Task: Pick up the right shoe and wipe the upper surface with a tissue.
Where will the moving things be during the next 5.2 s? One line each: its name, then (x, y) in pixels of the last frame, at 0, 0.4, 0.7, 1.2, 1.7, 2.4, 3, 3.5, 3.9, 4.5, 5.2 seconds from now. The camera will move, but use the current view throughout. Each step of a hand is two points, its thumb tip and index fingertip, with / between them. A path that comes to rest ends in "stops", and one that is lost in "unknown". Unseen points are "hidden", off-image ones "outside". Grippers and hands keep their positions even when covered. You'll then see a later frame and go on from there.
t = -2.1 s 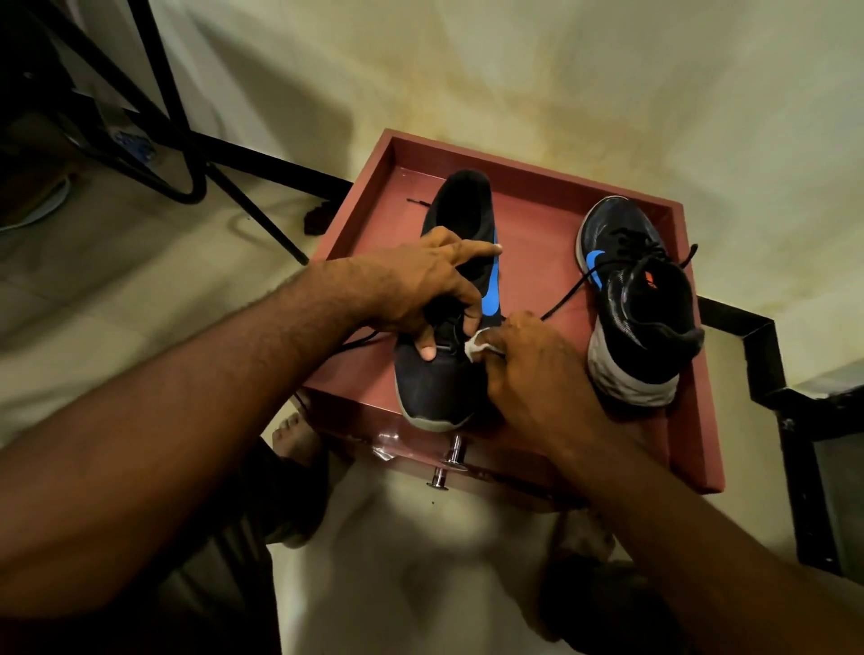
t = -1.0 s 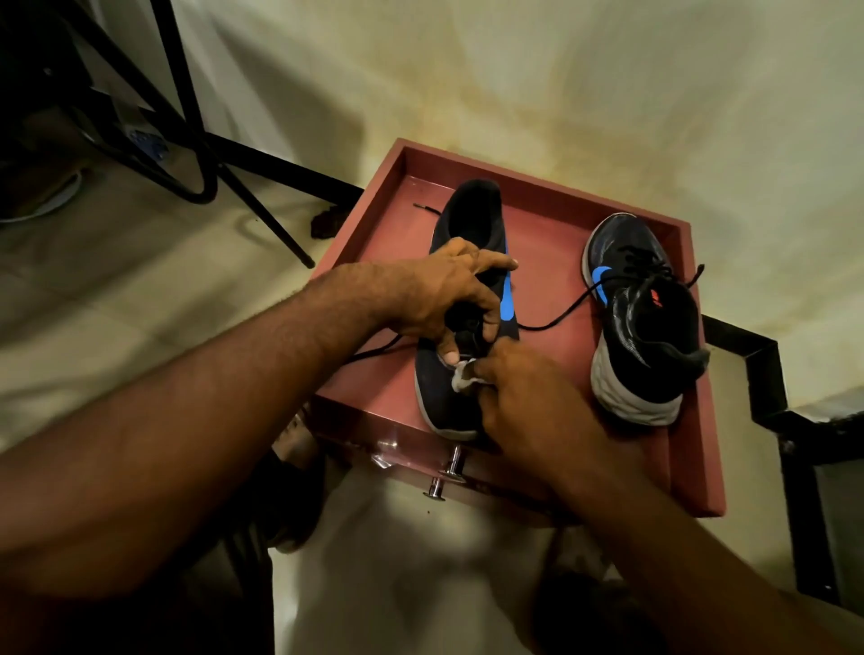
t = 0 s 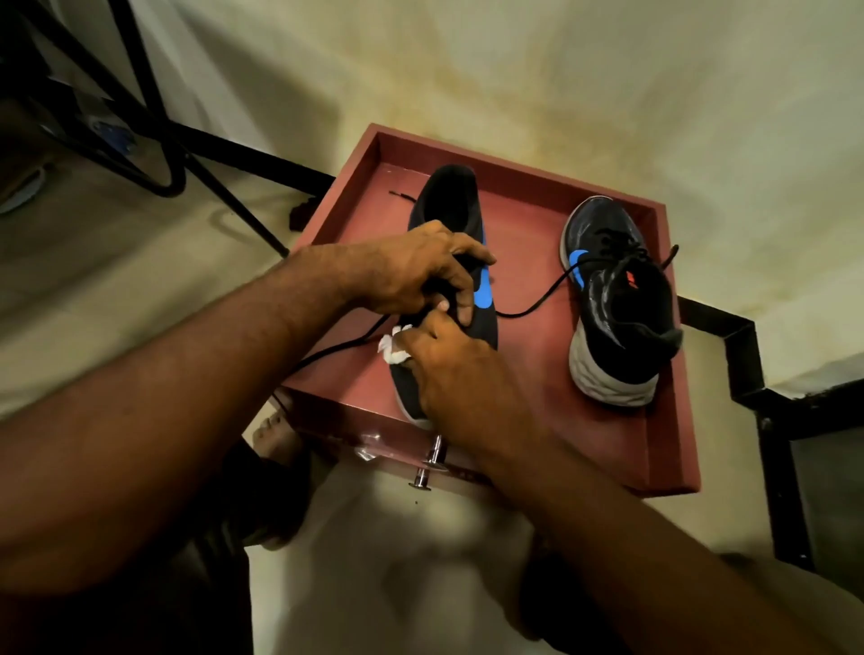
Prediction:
black sneaker with blue swoosh: (444, 293) (432, 275) (414, 251) (407, 241) stops
black sneaker with blue swoosh: (617, 301) (617, 301) (617, 301) (613, 305) (554, 294) (549, 313) (548, 317) (532, 359) (516, 365) (513, 359) (525, 361)
crumpled white tissue: (394, 347) (471, 400) (815, 192) (796, 227) (708, 237) (557, 299) (584, 294) (650, 250) (602, 274) (550, 315) (537, 324)
left hand: (432, 300)/(465, 314) (408, 270)/(442, 292) (423, 256)/(462, 241) (641, 363)/(610, 335) (522, 290)/(507, 292) (544, 326)/(532, 312) (533, 337)/(528, 322) (511, 375)/(494, 356) (494, 374)/(489, 359) (486, 362)/(513, 336) (489, 358)/(512, 329)
right hand: (416, 359)/(400, 343) (475, 405)/(465, 397) (792, 204)/(790, 191) (790, 232)/(779, 224) (706, 242)/(694, 233) (560, 306)/(547, 291) (587, 293)/(578, 286) (659, 246)/(651, 255) (607, 270)/(605, 261) (543, 317)/(544, 287) (546, 313)/(540, 318)

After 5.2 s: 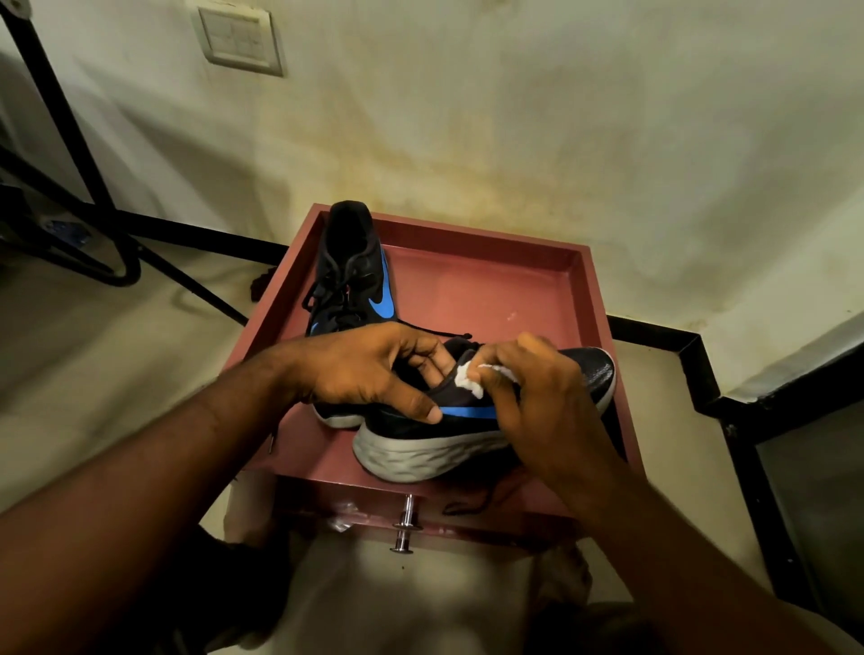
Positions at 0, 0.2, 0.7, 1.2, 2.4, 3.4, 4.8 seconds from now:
black sneaker with blue swoosh: (475, 409) (476, 406) (477, 410) (479, 406) (479, 410) (476, 409) (497, 374)
crumpled white tissue: (474, 377) (463, 383) (462, 383) (450, 386) (469, 373) (591, 304) (577, 298)
left hand: (433, 415)/(453, 384) (434, 415)/(451, 387) (435, 419)/(452, 391) (435, 412)/(452, 381) (433, 417)/(450, 385) (429, 418)/(452, 381) (504, 390)/(497, 396)
right hand: (480, 365)/(476, 371) (473, 372)/(468, 376) (468, 371)/(465, 374) (459, 374)/(457, 365) (474, 364)/(475, 357) (602, 296)/(608, 289) (585, 295)/(581, 289)

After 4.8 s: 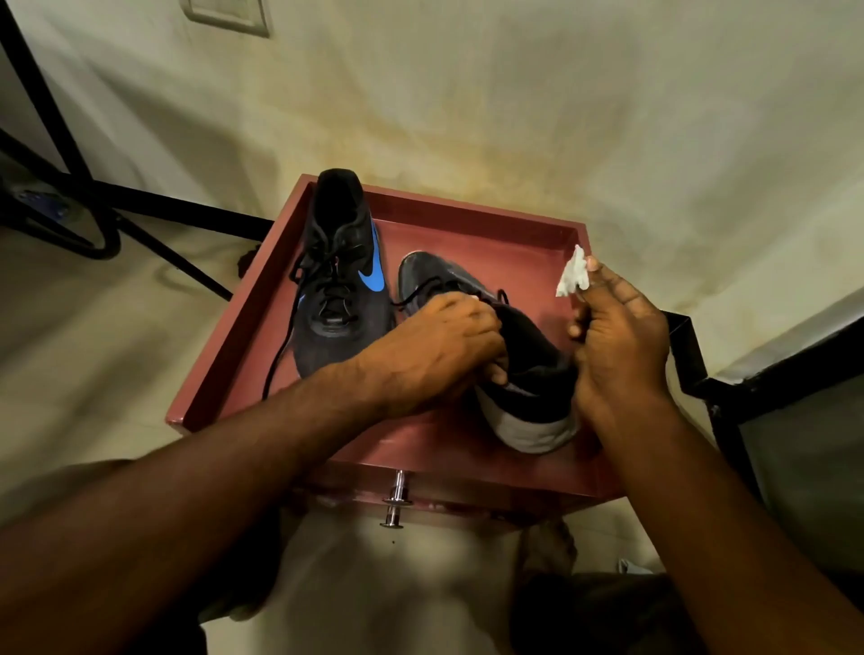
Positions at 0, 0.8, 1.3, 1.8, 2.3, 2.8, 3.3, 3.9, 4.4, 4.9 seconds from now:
black sneaker with blue swoosh: (491, 350) (497, 373) (462, 370) (468, 351) (440, 348) (444, 350) (444, 348) (417, 345) (430, 347) (434, 344)
crumpled white tissue: (574, 273) (596, 274) (523, 310) (547, 303) (502, 361) (480, 331) (483, 341) (443, 368) (460, 377) (478, 334)
left hand: (498, 365)/(491, 372) (537, 297)/(527, 302) (478, 281)/(478, 291) (428, 281)/(447, 282) (460, 430)/(454, 275) (449, 455)/(468, 287) (446, 455)/(464, 289) (410, 443)/(433, 281) (429, 450)/(452, 285) (428, 442)/(454, 281)
right hand: (582, 270)/(578, 264) (611, 259)/(602, 261) (537, 293)/(527, 296) (567, 284)/(548, 296) (524, 345)/(495, 356) (469, 334)/(467, 315) (464, 340)/(455, 330) (421, 379)/(438, 356) (444, 398)/(458, 367) (468, 339)/(476, 313)

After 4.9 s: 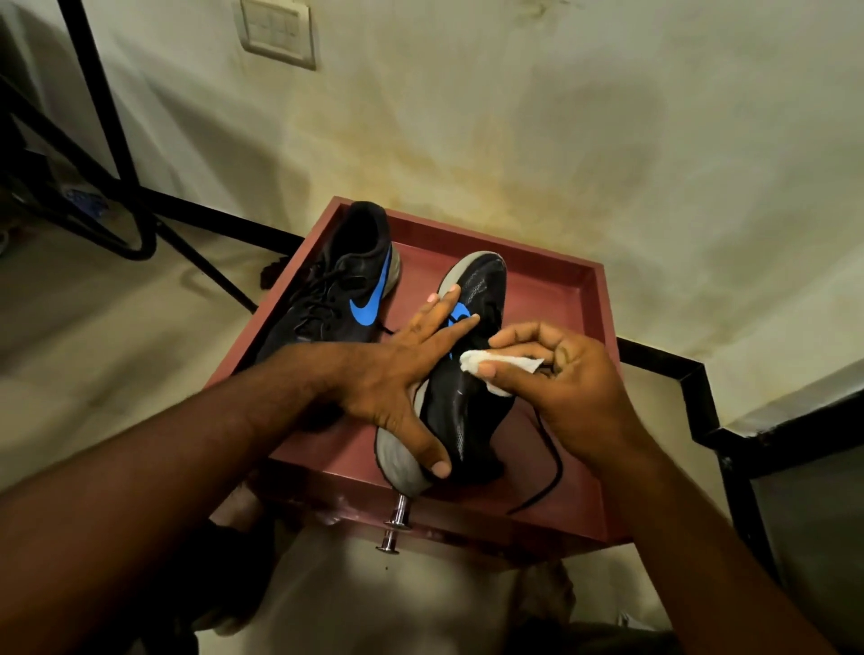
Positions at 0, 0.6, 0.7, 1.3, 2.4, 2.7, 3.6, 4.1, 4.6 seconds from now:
black sneaker with blue swoosh: (451, 371) (440, 368) (440, 369) (441, 371) (460, 357) (453, 354) stops
crumpled white tissue: (495, 366) (439, 393) (451, 394) (454, 400) (463, 461) (483, 389) (463, 404) (462, 368) (445, 409)
left hand: (438, 468)/(475, 311) (422, 464)/(481, 327) (420, 462)/(484, 332) (425, 466)/(487, 343) (440, 440)/(506, 355) (441, 436)/(499, 351) (424, 461)/(474, 322) (430, 452)/(476, 327) (429, 448)/(477, 323)
right hand: (486, 369)/(495, 345) (445, 395)/(441, 375) (446, 411)/(436, 372) (450, 413)/(440, 405) (458, 451)/(441, 434) (485, 382)/(475, 368) (455, 410)/(453, 391) (457, 369)/(454, 362) (447, 404)/(441, 398)

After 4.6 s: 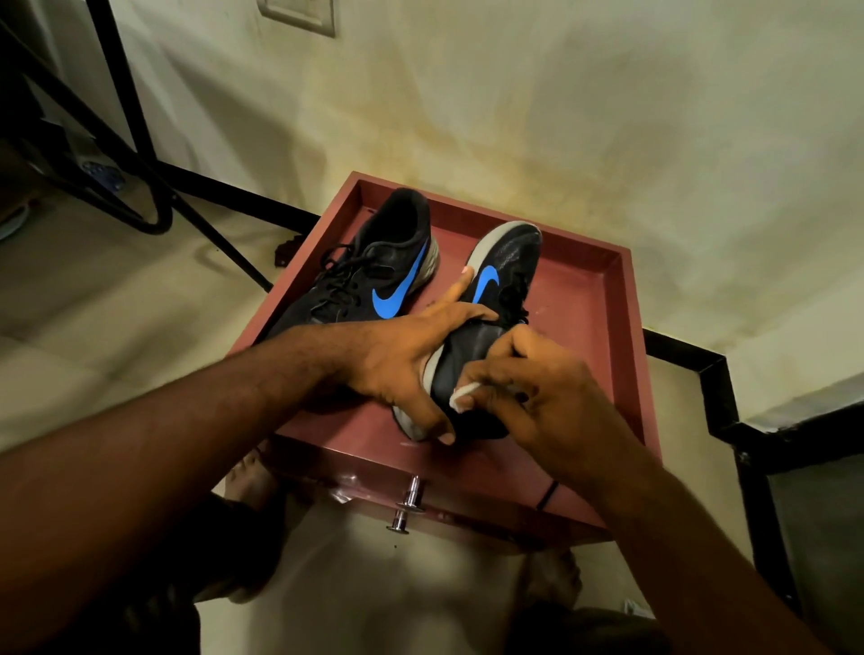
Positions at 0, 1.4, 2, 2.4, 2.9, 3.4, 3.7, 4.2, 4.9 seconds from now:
black sneaker with blue swoosh: (474, 332) (500, 326) (499, 333) (491, 326) (502, 330) (512, 326) (510, 330) (504, 332) (510, 341)
crumpled white tissue: (466, 394) (470, 410) (480, 406) (533, 322) (493, 340) (519, 327) (519, 332) (475, 358) (483, 360)
left hand: (447, 433)/(500, 306) (447, 419)/(510, 300) (436, 425)/(512, 311) (502, 404)/(502, 305) (519, 417)/(522, 310) (526, 424)/(537, 290) (522, 423)/(534, 299) (510, 419)/(521, 313) (509, 437)/(526, 327)
right hand: (468, 389)/(461, 383) (465, 410)/(462, 395) (480, 409)/(475, 395) (542, 321)/(545, 308) (503, 337)/(495, 335) (525, 324)/(522, 323) (529, 329)/(522, 331) (484, 366)/(483, 368) (487, 365)/(495, 372)

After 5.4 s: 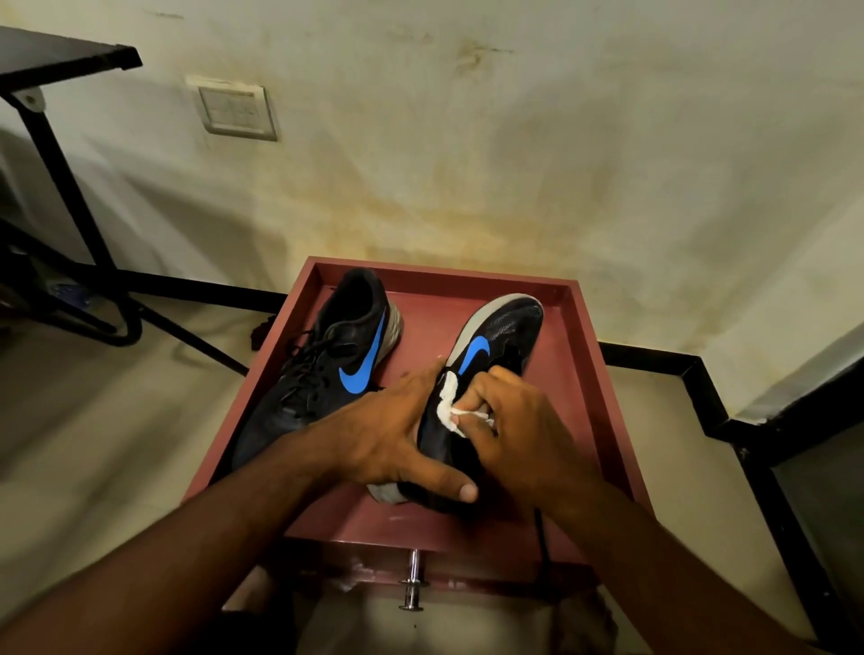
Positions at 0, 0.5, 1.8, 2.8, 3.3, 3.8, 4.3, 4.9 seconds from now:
crumpled white tissue: (454, 406) (427, 452) (437, 457) (446, 424) (442, 447) (435, 462) (433, 472) (406, 532)
left hand: (477, 493)/(480, 382) (443, 512)/(467, 363) (428, 521)/(462, 353) (429, 510)/(453, 348) (431, 514)/(458, 351) (428, 521)/(468, 355) (425, 519)/(464, 354) (426, 503)/(457, 350)
right hand: (456, 412)/(465, 418) (436, 459)/(449, 458) (448, 456)/(438, 449) (458, 424)/(442, 420) (445, 459)/(436, 432) (443, 458)/(438, 449) (437, 471)/(434, 461) (406, 530)/(397, 519)

